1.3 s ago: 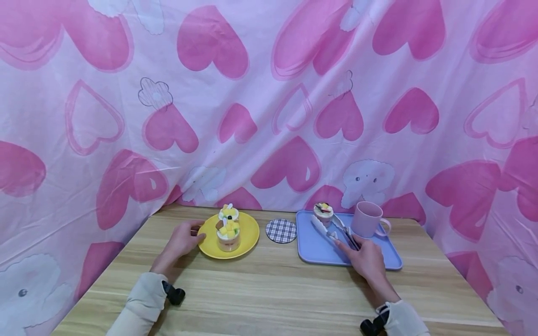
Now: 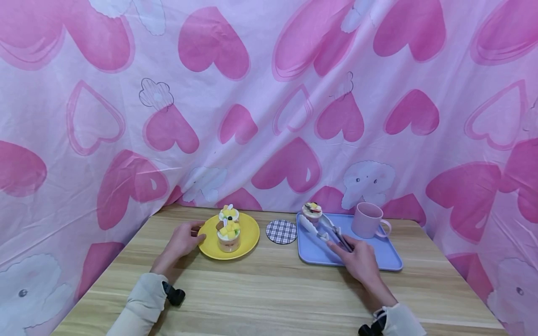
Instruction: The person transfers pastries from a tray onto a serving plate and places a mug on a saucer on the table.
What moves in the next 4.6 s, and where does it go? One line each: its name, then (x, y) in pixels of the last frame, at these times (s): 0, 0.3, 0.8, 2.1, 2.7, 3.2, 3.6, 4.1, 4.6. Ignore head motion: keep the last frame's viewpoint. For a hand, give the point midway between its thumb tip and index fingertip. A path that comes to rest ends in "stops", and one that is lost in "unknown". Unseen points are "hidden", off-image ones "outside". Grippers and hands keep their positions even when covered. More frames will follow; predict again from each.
fruit-topped dessert cup: (312, 214) (308, 215) (301, 216) (286, 221) (275, 223) (266, 227) (260, 225) (253, 224) (249, 225)
metal tongs with white tips: (329, 236) (325, 237) (321, 238) (306, 242) (296, 244) (287, 246) (282, 244) (274, 242) (270, 242)
right hand: (336, 239) (334, 239) (329, 240) (313, 245) (301, 247) (292, 251) (285, 248) (277, 247) (271, 249)

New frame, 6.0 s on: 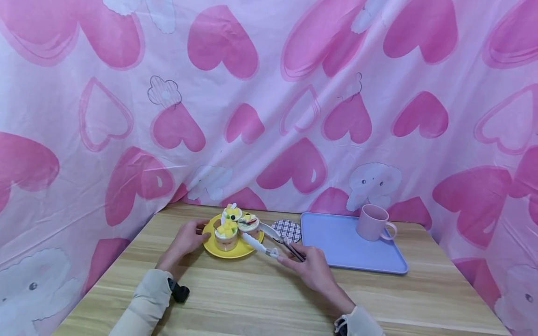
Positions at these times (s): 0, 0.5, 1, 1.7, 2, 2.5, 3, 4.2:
metal tongs with white tips: (280, 248) (278, 246) (283, 248) (289, 249) (294, 252) (311, 259) (331, 260) (373, 269)
right hand: (284, 253) (281, 251) (284, 257) (291, 253) (296, 264) (313, 267) (334, 266) (380, 275)

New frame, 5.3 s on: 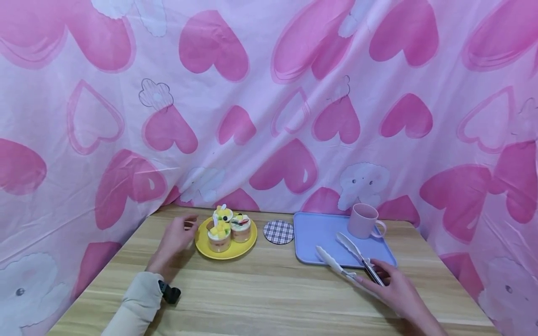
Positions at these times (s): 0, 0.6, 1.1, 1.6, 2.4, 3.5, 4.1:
pink mug: (362, 221) (362, 221) (362, 221) (362, 221) (363, 221) (359, 216) (345, 211)
left hand: (196, 221) (221, 208) (264, 225) (275, 234) (279, 245) stops
right hand: (367, 271) (378, 245) (383, 225) (376, 224) (371, 229) (368, 225) (355, 220)

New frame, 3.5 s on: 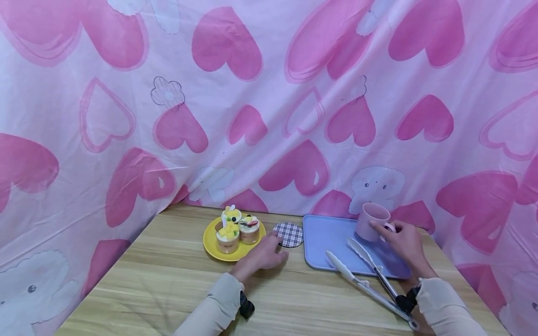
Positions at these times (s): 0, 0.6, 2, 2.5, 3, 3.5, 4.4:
pink mug: (372, 222) (358, 217) (319, 214) (308, 215) (297, 217) (291, 219) (290, 222)
right hand: (382, 231) (368, 226) (329, 220) (318, 221) (307, 222) (299, 226) (300, 231)

